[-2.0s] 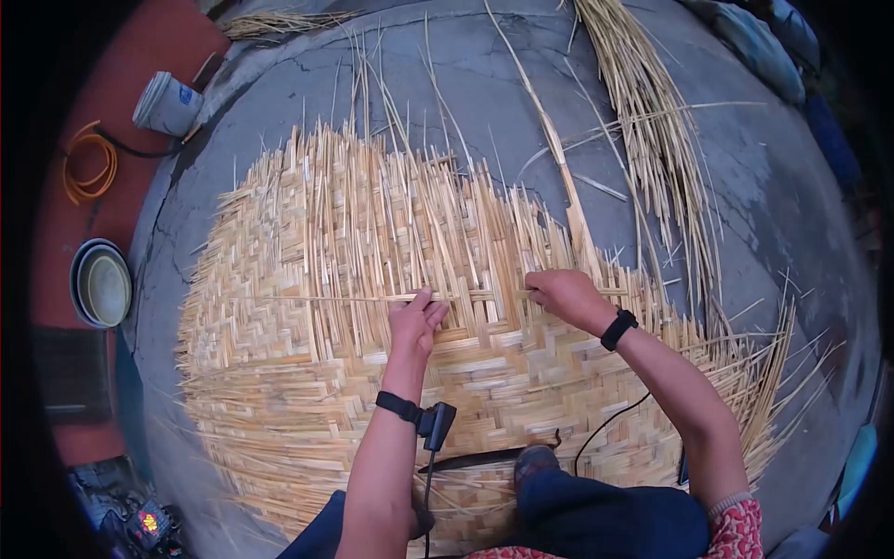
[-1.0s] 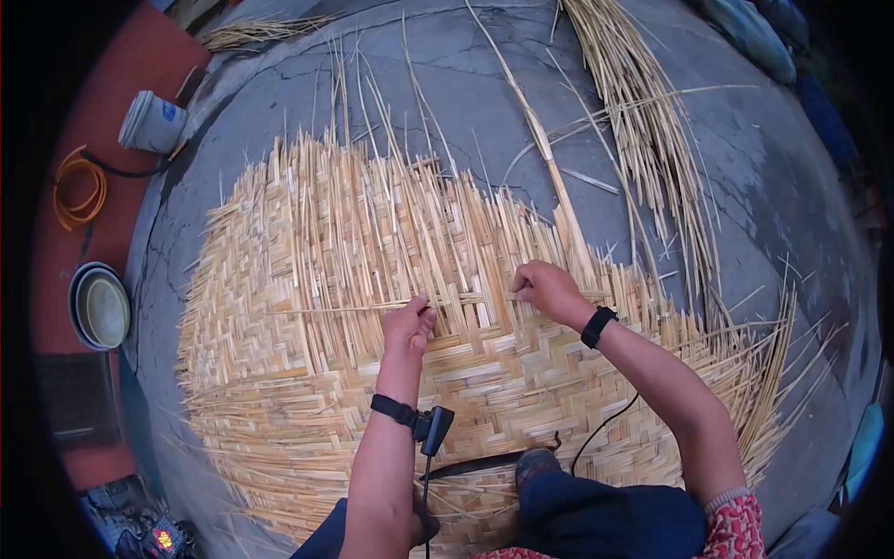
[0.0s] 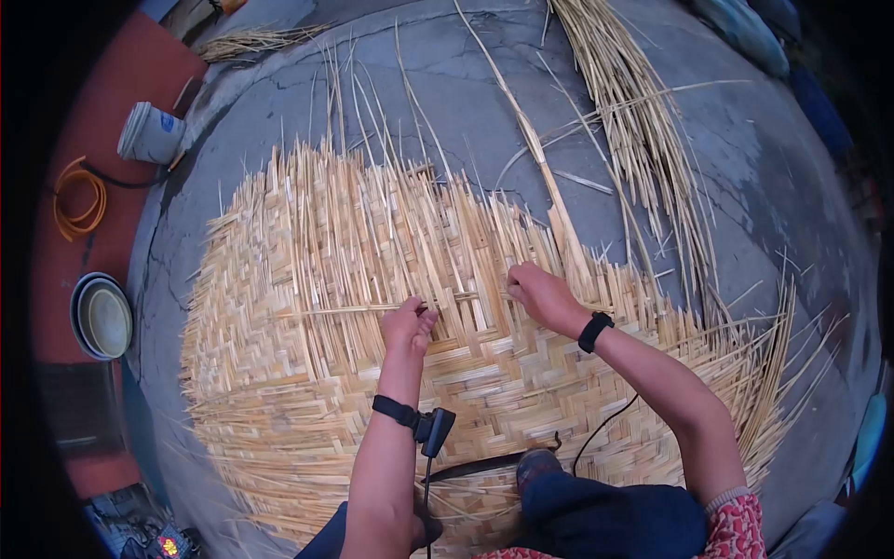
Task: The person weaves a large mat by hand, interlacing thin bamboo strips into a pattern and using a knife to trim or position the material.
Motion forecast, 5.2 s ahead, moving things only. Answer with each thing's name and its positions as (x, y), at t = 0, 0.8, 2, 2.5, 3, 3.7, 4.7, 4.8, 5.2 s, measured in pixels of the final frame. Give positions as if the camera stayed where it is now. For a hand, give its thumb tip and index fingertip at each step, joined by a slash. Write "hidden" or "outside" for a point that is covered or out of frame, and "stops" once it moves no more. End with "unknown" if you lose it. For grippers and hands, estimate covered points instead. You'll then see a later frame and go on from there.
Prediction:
thin bamboo strip: (444, 300) (446, 299) (503, 316) (512, 309) (526, 305) (510, 327) stops
wide tapered bamboo strip: (536, 150) (536, 150) (536, 150) (536, 150) (536, 150) (536, 150) (536, 150) (536, 150) (517, 153)
left hand: (415, 294)/(416, 299) (419, 293)/(417, 295) (492, 289)/(506, 302) (510, 285)/(523, 291) (525, 267)/(529, 271) (494, 366)/(489, 328) (586, 311)/(587, 302) (587, 306)/(585, 296) (577, 298)/(577, 288)
right hand: (514, 288)/(517, 285) (521, 296)/(514, 288) (549, 282)/(560, 267) (531, 298)/(533, 274) (538, 313)/(536, 296) (574, 304)/(573, 294) (596, 275)/(590, 266) (592, 282)/(587, 268) (595, 292)/(595, 278)

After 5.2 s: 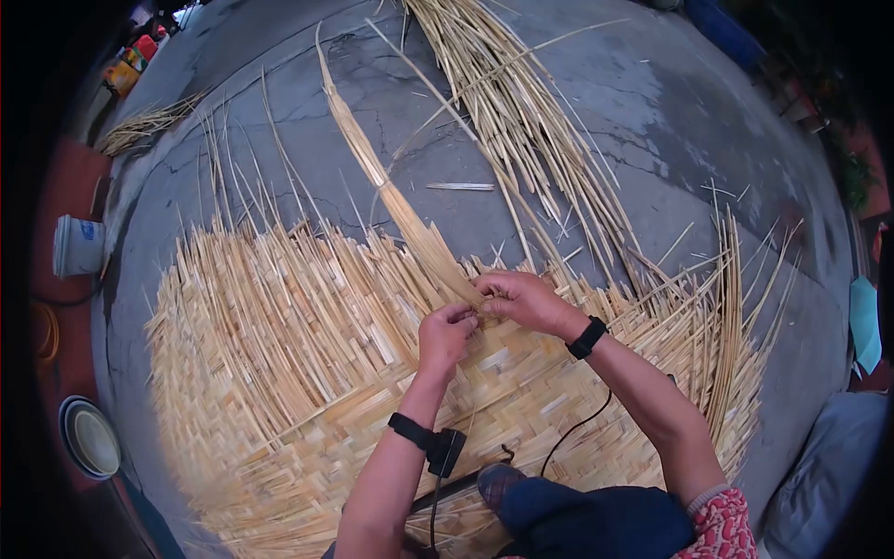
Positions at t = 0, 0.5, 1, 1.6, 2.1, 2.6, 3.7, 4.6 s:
wide tapered bamboo strip: (381, 182) (402, 163) stops
left hand: (472, 317)/(471, 305) (400, 384)/(399, 365) (407, 390)/(402, 368) (410, 338)/(396, 343) (415, 336)/(395, 338) (419, 331)/(397, 340) (520, 343)/(507, 359) (526, 342)/(511, 369)
right hand: (488, 307)/(484, 292) (473, 288)/(495, 283) (489, 283)/(505, 277) (441, 318)/(449, 304) (446, 314)/(442, 299) (453, 360)/(445, 346) (492, 467)/(485, 462) (502, 287)/(505, 277)

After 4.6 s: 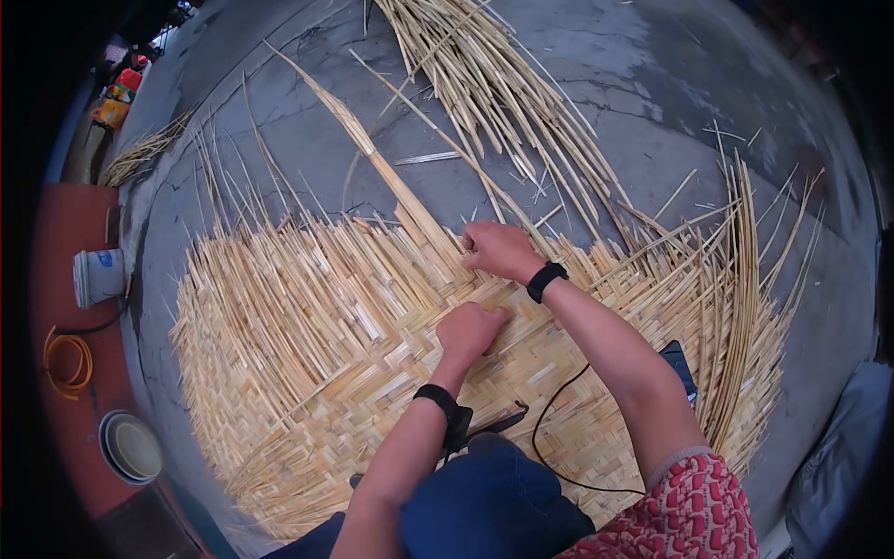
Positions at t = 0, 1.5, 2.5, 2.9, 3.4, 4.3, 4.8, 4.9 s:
dark-bladed knife: (492, 426) (453, 451) (504, 399) (570, 252) (569, 251) (431, 444) (404, 442) (404, 442)
thin bamboo strip: (405, 333) (405, 333) (405, 333) (405, 333) (405, 333) (405, 333) (322, 373) (320, 368)
wide tapered bamboo strip: (458, 151) (458, 151) (480, 155) (479, 148) (609, 61) hidden hidden hidden
left hand: (502, 311)/(490, 340) (514, 239)/(518, 240) (525, 198)/(526, 195) (529, 208)/(537, 215) (519, 254)/(543, 229) (282, 498)/(276, 479) (272, 399)/(273, 393) (275, 391)/(273, 389)
right hand: (472, 256)/(475, 245) (480, 417)/(475, 412) (526, 416)/(512, 385) (608, 273)/(590, 248) (619, 280)/(607, 250) (503, 455)/(481, 446) (290, 405)/(287, 401) (295, 402)/(290, 398)

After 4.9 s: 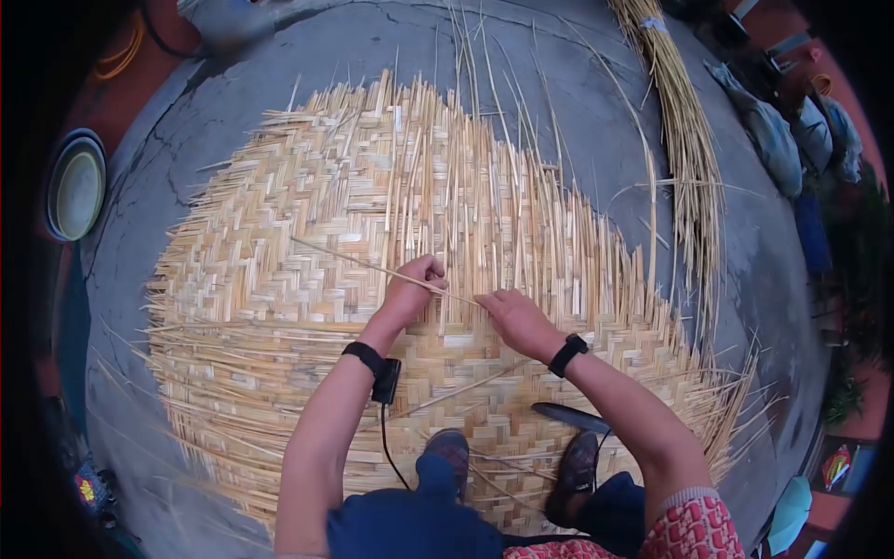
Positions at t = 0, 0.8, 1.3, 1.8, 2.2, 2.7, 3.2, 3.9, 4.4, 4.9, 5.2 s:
thin bamboo strip: (461, 298) (477, 353) (490, 318) (487, 305) (484, 306) (484, 306) (484, 306) (440, 317) (401, 313) (409, 325) (417, 312)
left hand: (447, 286)/(441, 281) (458, 265)/(453, 270) (464, 294)/(461, 279) (470, 293)/(473, 274) (449, 274)/(456, 271) (442, 274)/(451, 270) (447, 284)/(447, 268) (405, 319)/(406, 313) (377, 288)/(384, 289) (407, 299)/(404, 283) (397, 296)/(401, 284)
right hand: (493, 315)/(483, 307) (511, 341)/(508, 336) (511, 335)/(515, 328) (481, 307)/(483, 298) (494, 276)/(489, 269) (496, 268)/(493, 273) (495, 272)/(497, 273) (491, 281)/(493, 274) (436, 309)/(432, 294) (434, 331)/(436, 324) (420, 317)/(422, 310)

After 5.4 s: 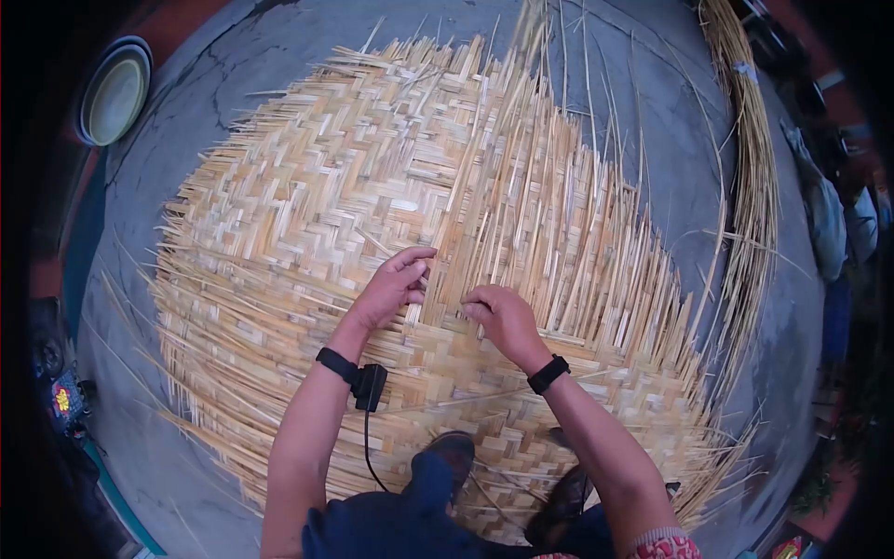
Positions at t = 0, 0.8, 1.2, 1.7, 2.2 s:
thin bamboo strip: (462, 313) (454, 315) (458, 313) (455, 312) (442, 316)
left hand: (430, 267)/(439, 257) (416, 288)/(411, 271) (420, 282)/(416, 267) (416, 289)/(416, 277) (392, 295)/(396, 288)
right hand: (469, 308)/(470, 307) (495, 276)/(504, 276) (497, 282)/(511, 277) (492, 301)/(497, 289) (476, 345)/(468, 316)

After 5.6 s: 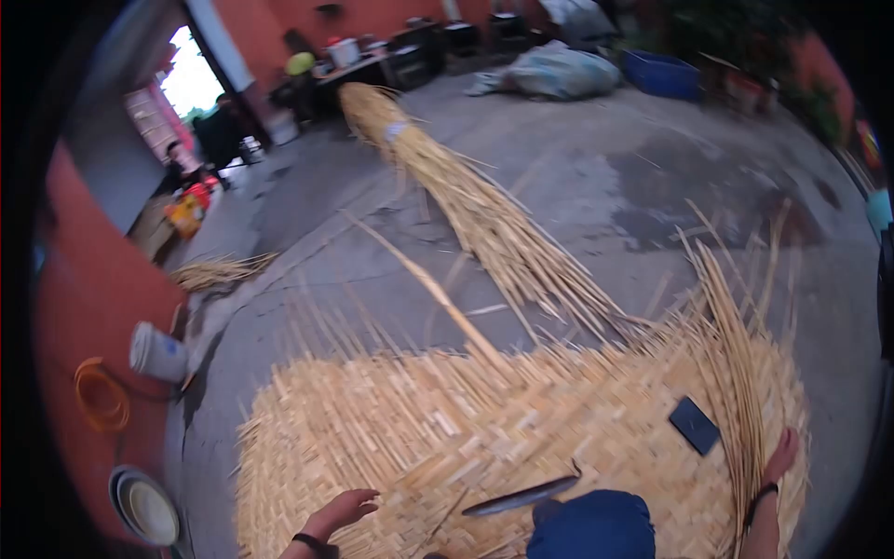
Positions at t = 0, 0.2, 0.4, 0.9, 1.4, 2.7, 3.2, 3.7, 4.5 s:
long thin bamboo strip: hidden (760, 180) (352, 340) (331, 508) (360, 497) (415, 462) hidden hidden (337, 486)
left hand: (376, 507)/(377, 494) (372, 491)/(377, 474) (354, 485)/(353, 456) (258, 519)/(254, 510) (319, 512)/(317, 505) (353, 463)/(354, 463) (351, 468)/(354, 462) (341, 475)/(341, 470) (334, 488)/(338, 487)
right hand: (787, 428)/(790, 425) (778, 319)/(777, 313) (399, 386)/(367, 385) (381, 491)/(381, 482) (360, 501)/(359, 492) (357, 459)/(362, 458) (353, 455)/(355, 458) (359, 464)/(360, 464) (350, 495)/(353, 491)

